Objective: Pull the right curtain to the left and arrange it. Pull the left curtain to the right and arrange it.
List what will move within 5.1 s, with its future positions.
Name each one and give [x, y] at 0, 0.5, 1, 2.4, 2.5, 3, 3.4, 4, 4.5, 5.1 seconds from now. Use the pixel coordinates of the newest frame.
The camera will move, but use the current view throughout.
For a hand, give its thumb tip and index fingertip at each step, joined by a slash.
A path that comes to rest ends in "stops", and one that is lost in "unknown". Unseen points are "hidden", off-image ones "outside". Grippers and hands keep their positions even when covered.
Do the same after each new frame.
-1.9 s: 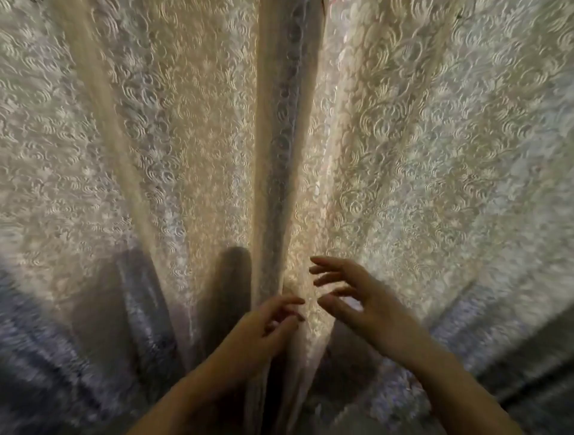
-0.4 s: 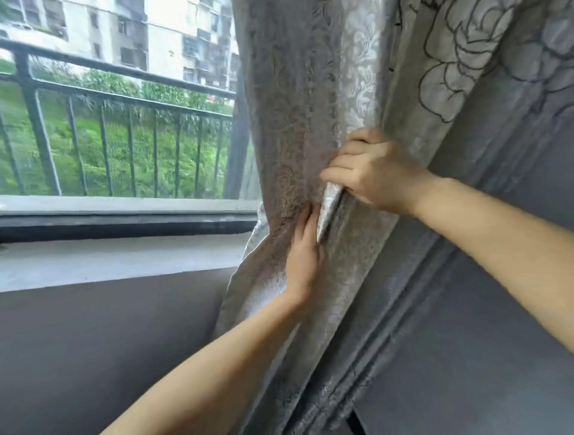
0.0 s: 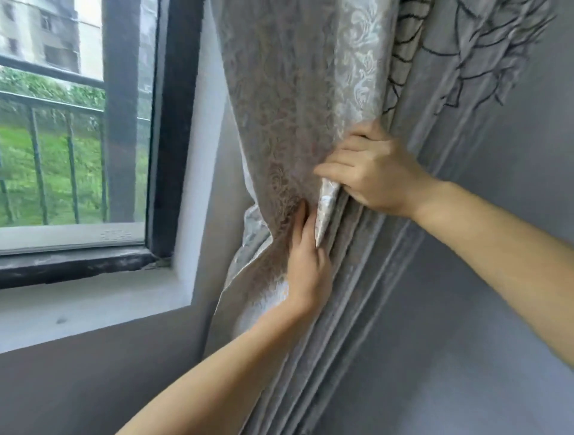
silver floral curtain: [345, 197] [453, 168] [422, 183] [176, 420] stops
left hand: [315, 240]/[313, 201] [433, 224]/[443, 237] [420, 239]/[421, 248] unknown
right hand: [338, 158]/[322, 168] [444, 185]/[451, 143] [434, 201]/[436, 166] outside outside unknown

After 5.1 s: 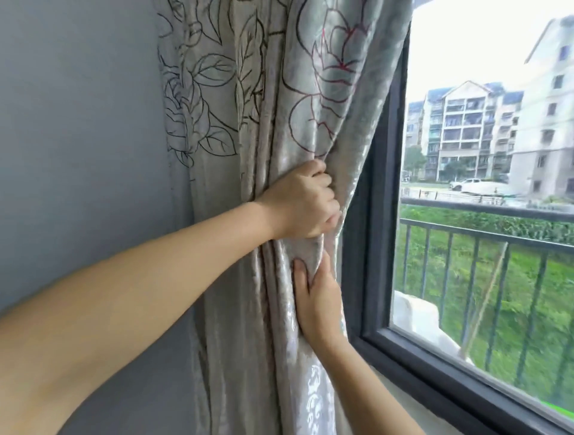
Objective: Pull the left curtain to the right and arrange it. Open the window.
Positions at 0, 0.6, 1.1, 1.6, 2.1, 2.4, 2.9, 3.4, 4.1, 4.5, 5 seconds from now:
silver floral curtain: [274, 188] [205, 165] [179, 175] [177, 191] [208, 244] [214, 289] [236, 384] [236, 384] hidden hidden hidden
dark-framed casement window: [484, 206] [484, 206] [484, 206] [484, 206] [484, 206] [484, 206] [484, 206] [484, 206] [484, 206] [484, 206] outside
left hand: [334, 205]/[314, 211] [219, 180]/[211, 183] [209, 175]/[201, 179] [208, 191]/[205, 195] [225, 296]/[225, 298] [208, 357]/[219, 367] outside outside outside outside outside
right hand: [299, 259]/[305, 242] [199, 211]/[218, 199] [193, 200]/[204, 198] [195, 216]/[206, 206] [226, 343]/[236, 330] outside outside unknown

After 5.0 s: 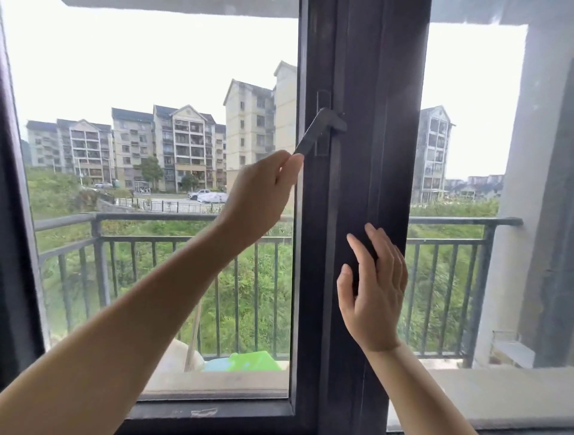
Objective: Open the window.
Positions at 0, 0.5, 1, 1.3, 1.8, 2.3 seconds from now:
dark-framed casement window: [170, 202] [171, 195] [179, 214] [179, 217] [178, 212] [166, 204]
left hand: [297, 155]/[293, 185] [233, 126]/[209, 81] [220, 208]/[213, 164] [226, 204]/[219, 163] [234, 206]/[228, 173] [228, 202]/[226, 175]
right hand: [351, 259]/[352, 236] [310, 255]/[320, 216] [240, 250]/[255, 220] [239, 238]/[254, 209] [236, 220]/[247, 201] [226, 214]/[231, 196]

